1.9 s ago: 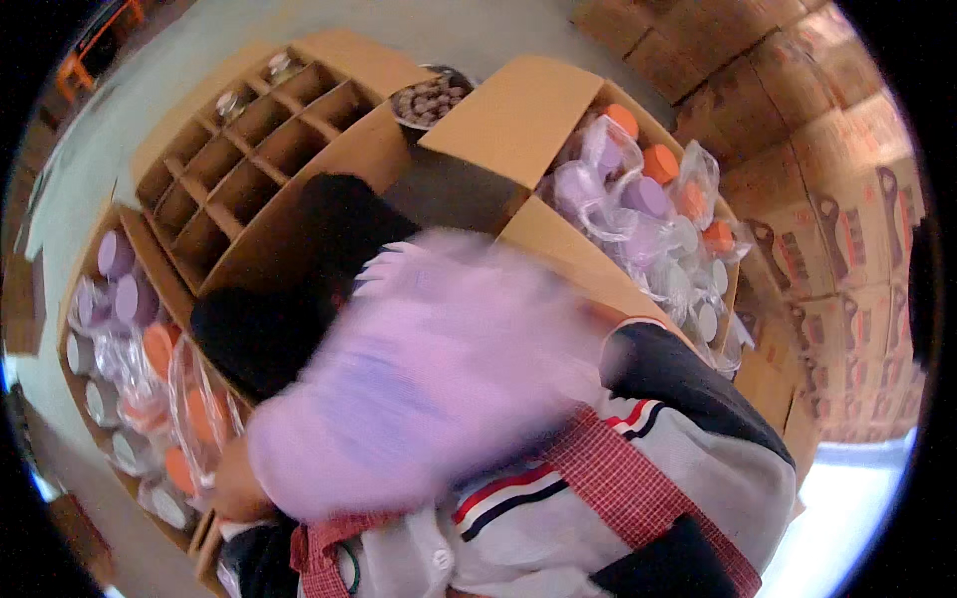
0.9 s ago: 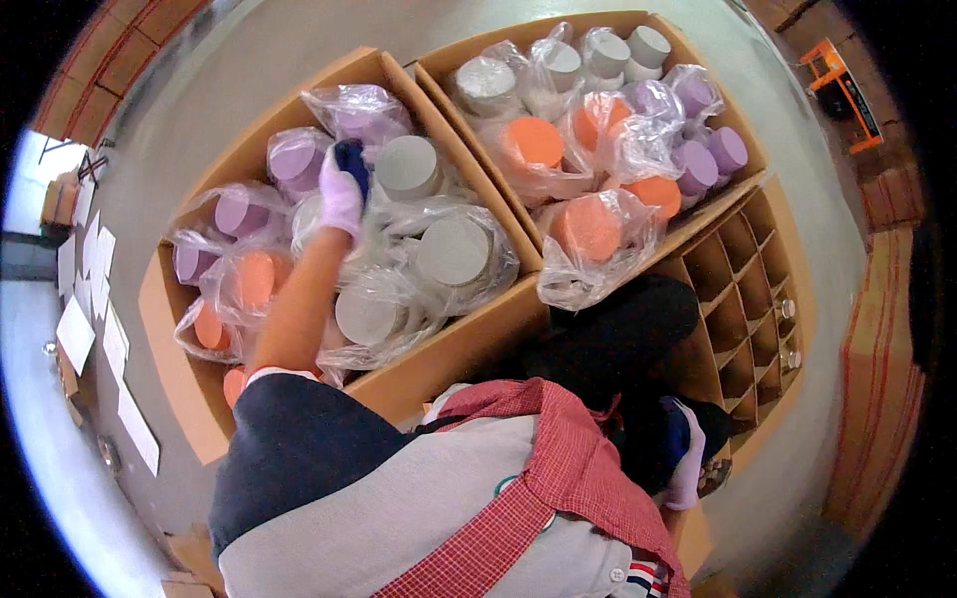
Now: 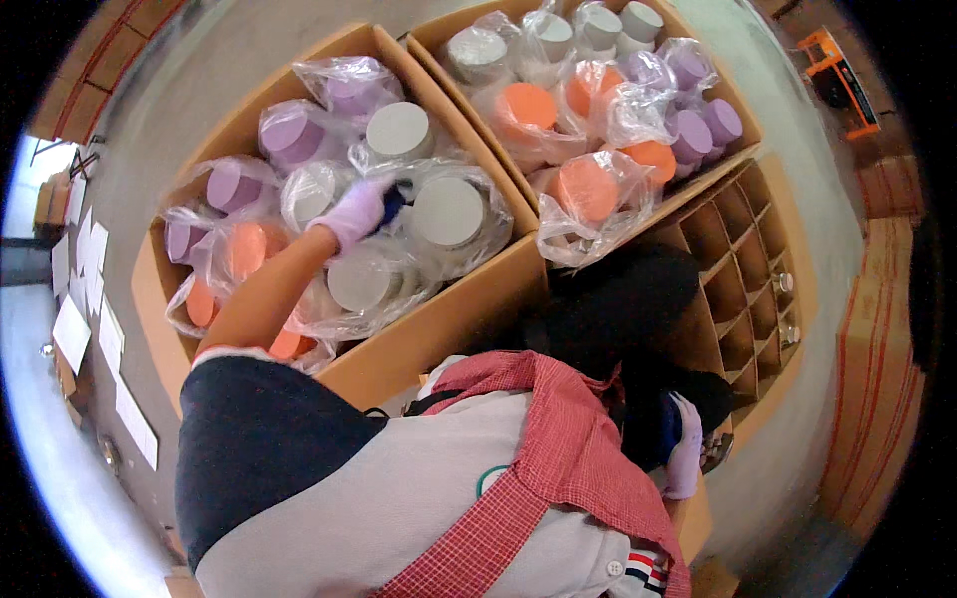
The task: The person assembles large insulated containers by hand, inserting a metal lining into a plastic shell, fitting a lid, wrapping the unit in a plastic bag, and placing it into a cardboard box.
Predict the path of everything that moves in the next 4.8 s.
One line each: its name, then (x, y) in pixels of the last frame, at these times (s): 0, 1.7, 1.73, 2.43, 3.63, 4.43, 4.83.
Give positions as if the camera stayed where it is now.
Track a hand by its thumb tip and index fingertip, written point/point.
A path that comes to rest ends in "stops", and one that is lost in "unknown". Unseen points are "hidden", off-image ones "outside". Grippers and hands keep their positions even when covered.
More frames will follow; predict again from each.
left hand: (395, 195)/(403, 183) (344, 201)/(324, 150) (354, 194)/(333, 142) (359, 195)/(365, 179) (406, 189)/(420, 148) (617, 43)/(614, 18) outside
right hand: (674, 422)/(674, 395) (679, 407)/(669, 374) (681, 409)/(671, 378) (687, 396)/(679, 368) (673, 402)/(673, 379) (708, 231)/(714, 205) (678, 150)/(698, 137)

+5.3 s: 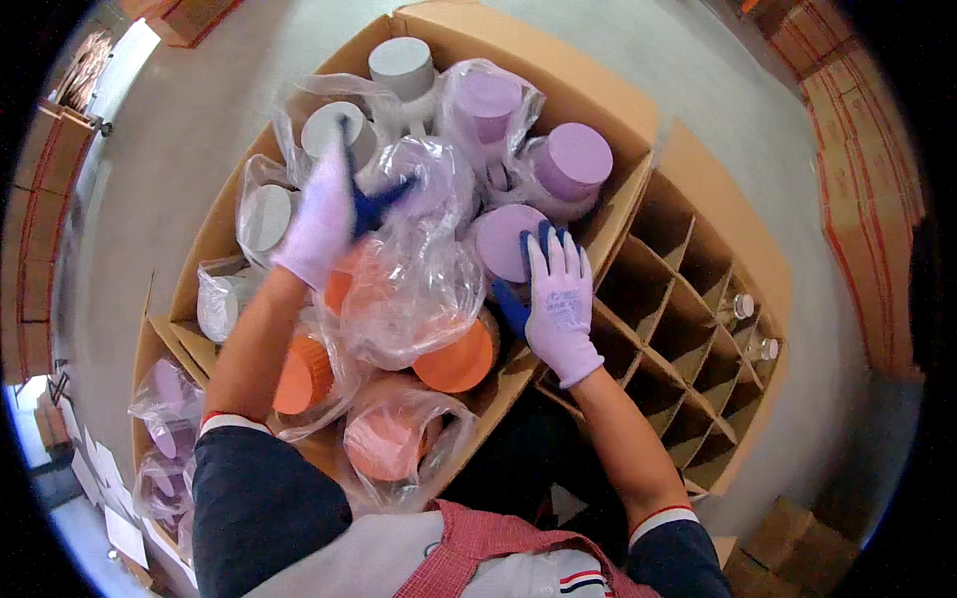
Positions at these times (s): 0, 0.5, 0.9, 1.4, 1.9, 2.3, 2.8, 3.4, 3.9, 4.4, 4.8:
purple thermos with cup lid: (508, 247) (492, 246) (514, 236) (515, 246) (506, 248) (507, 250) (513, 258) (487, 245) (510, 263) (517, 263) (492, 252)
bagged purple thermos: (486, 108) (486, 108) (486, 108) (478, 113) (478, 62) (459, 108) (485, 115) stops
purple cup lid: (576, 158) (576, 158) (576, 158) (576, 158) (576, 158) (576, 158) (639, 93) (578, 167) stops
purple cup lid in clear plastic: (426, 179) (396, 181) (417, 190) (417, 190) (417, 190) (417, 190) (417, 190) (417, 190) (417, 190) (393, 150) (339, 141)
left hand: (347, 149)/(352, 126) (264, 137)/(269, 109) (388, 128)/(397, 90) (491, 183)/(494, 178) (495, 112)/(508, 114) (480, 171)/(483, 170) (641, 104)/(649, 101) (520, 153)/(529, 146) (411, 177)/(422, 145) (383, 92)/(397, 104) (347, 118)/(351, 82)
right hand: (512, 283)/(537, 235) (500, 271)/(516, 198) (523, 268)/(552, 168) (524, 268)/(538, 199) (510, 268)/(521, 213) (514, 283)/(518, 207) (520, 277)/(518, 233) (502, 246)/(495, 204) (638, 115)/(645, 33) (540, 265)/(550, 207) (502, 250)/(493, 202)

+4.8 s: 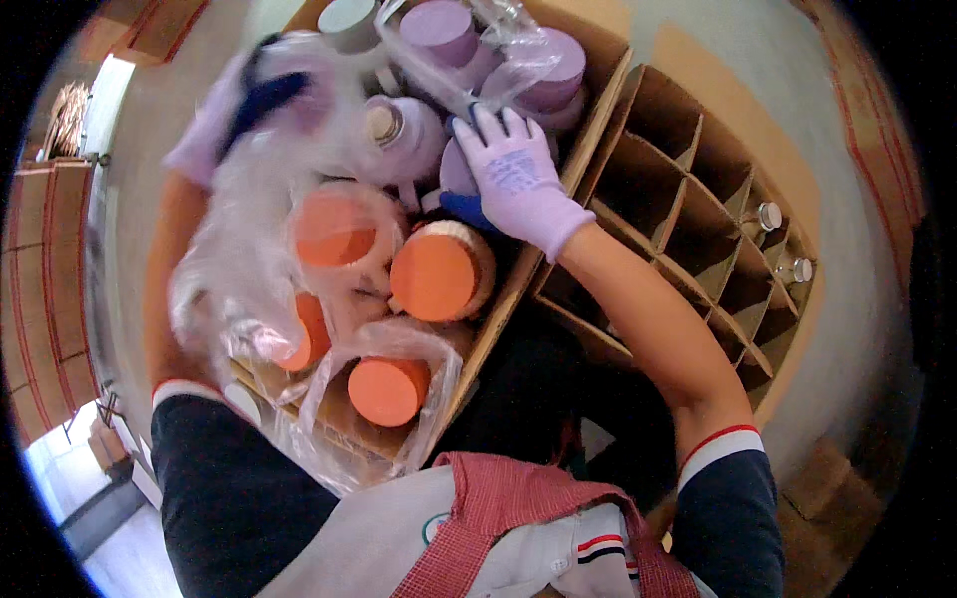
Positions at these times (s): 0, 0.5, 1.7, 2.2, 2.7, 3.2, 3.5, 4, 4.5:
peach thermos shell with orange cap and handle: hidden hidden outside outside outside outside (658, 563) outside (639, 511)
clear plastic bag: hidden hidden hidden hidden hidden hidden hidden outside (786, 484)
purple thermos with cup lid: (471, 169) (489, 178) stops
purple cup lid in clear plastic: (296, 93) (352, 149) hidden hidden hidden hidden hidden hidden hidden
left hand: (296, 70)/(298, 38) (333, 193)/(360, 161) (395, 241)/(403, 202) (525, 401)/(551, 397) (576, 402)/(590, 400) (637, 420)/(631, 415) (620, 385)/(609, 377) (721, 498)/(715, 485) (795, 555)/(806, 544)
right hand: (482, 166)/(464, 118) (432, 288)/(412, 234) (534, 372)/(545, 341) (620, 584)/(637, 590) (633, 597)/outside outside (639, 563)/(638, 559) outside (727, 586)/(753, 570)

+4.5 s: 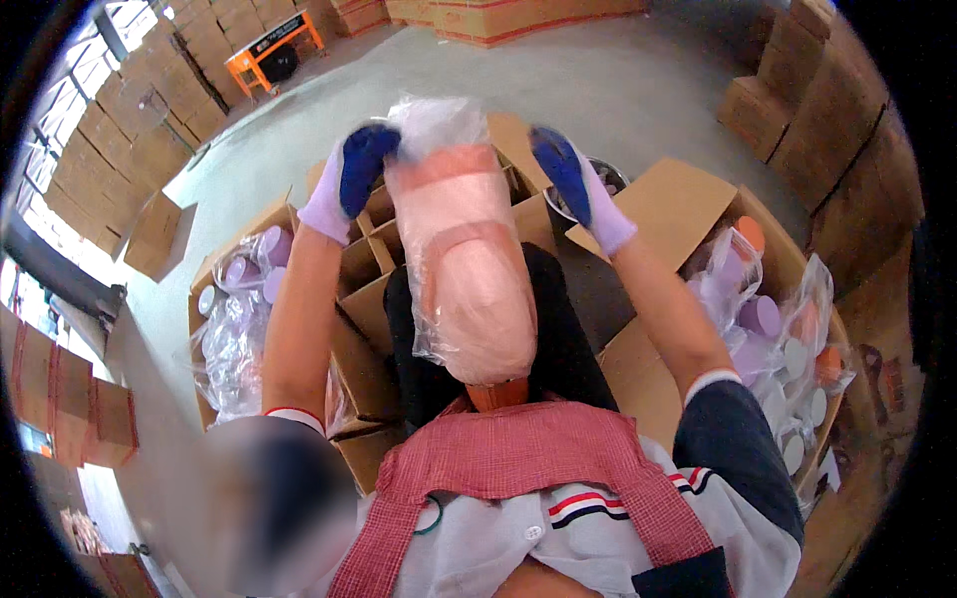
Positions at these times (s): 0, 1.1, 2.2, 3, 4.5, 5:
peach thermos shell with orange cap and handle: (470, 277) (411, 206) (404, 223) stops
round orange thermos base: (441, 164) (413, 173) (423, 155) hidden (421, 101) (450, 66)
shiny silver thermos liner: (388, 165) (388, 165) (388, 165) (388, 93) (400, 188) (400, 188)
clear plastic bag: (446, 149) (400, 370) stops
left hand: (372, 137)/(381, 128) (377, 164)/(383, 143) (377, 127)/(379, 129) (376, 113)/(370, 82) (416, 121)/(399, 96) (360, 106)/(366, 77)
right hand: (525, 166)/(518, 145) (445, 120)/(425, 160) (453, 125)/(433, 127) (422, 119)/(425, 110) (435, 122)/(432, 113) (415, 69)/(402, 78)

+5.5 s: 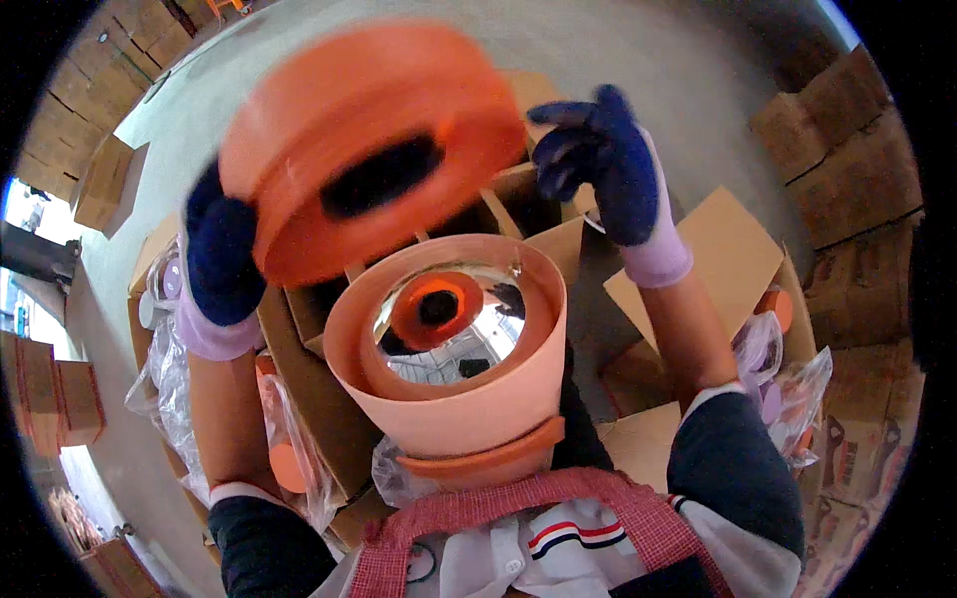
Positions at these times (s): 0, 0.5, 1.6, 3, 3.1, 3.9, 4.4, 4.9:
peach thermos shell with orange cap and handle: (461, 404) (471, 405) (505, 418) (481, 398) (485, 389) (532, 397) (537, 450) (595, 382)
round orange thermos base: (374, 149) (447, 272) (432, 279) (464, 255) (473, 248) (625, 260) (461, 208) (676, 270)
left hand: (317, 218)/(309, 136) (379, 335)/(396, 238) (422, 342)/(424, 291) (335, 295)/(347, 236) (362, 290)/(364, 222) (491, 291)/(477, 258) (504, 424)/(514, 364) (414, 366)/(425, 329)
right hand: (561, 103)/(507, 128) (547, 152)/(480, 174) (587, 225)/(547, 265) (603, 147)/(491, 207) (594, 131)/(487, 195) (639, 131)/(567, 151) (638, 145)/(596, 168) (677, 318)/(679, 310)

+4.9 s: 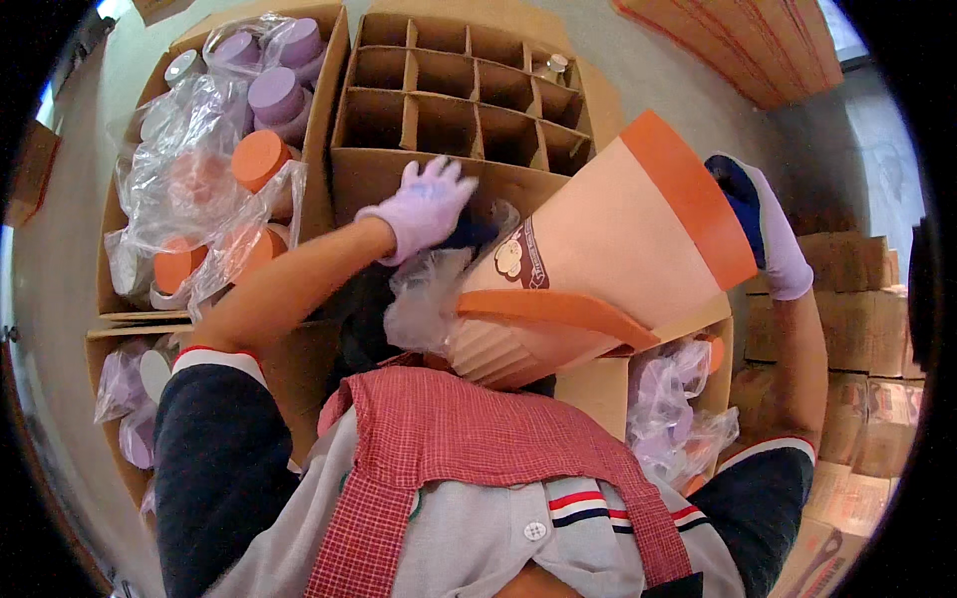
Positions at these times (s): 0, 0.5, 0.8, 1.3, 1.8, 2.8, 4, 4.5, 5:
peach thermos shell with orange cap and handle: (591, 277) (582, 300) (503, 264) (503, 264) (503, 264) (503, 264) (503, 264) (503, 264) (521, 212)
round orange thermos base: (691, 197) (712, 262) (570, 138) (570, 138) (570, 138) (570, 138) (570, 138) (570, 138) (645, 102)
clear plastic bag: (426, 296) (480, 237) (648, 18) (592, 26) (603, 25) (587, 43) (653, 104) (561, 158) (555, 203)
left hand: (447, 195)/(471, 174) (530, 163)/(542, 175) outside (560, 4)/(567, 2) outside (468, 47)/outside (570, 271)/(607, 243) (366, 158)/(373, 132) (482, 220)/(494, 221)
right hand: (703, 189)/(701, 195) (731, 248)/(728, 263) (788, 82)/(758, 56) (567, 38)/(562, 30) (678, 68)/(668, 59) (637, 110)/(624, 87) (616, 207)/(607, 182) (635, 203)/(629, 174) (595, 288)/(580, 250)

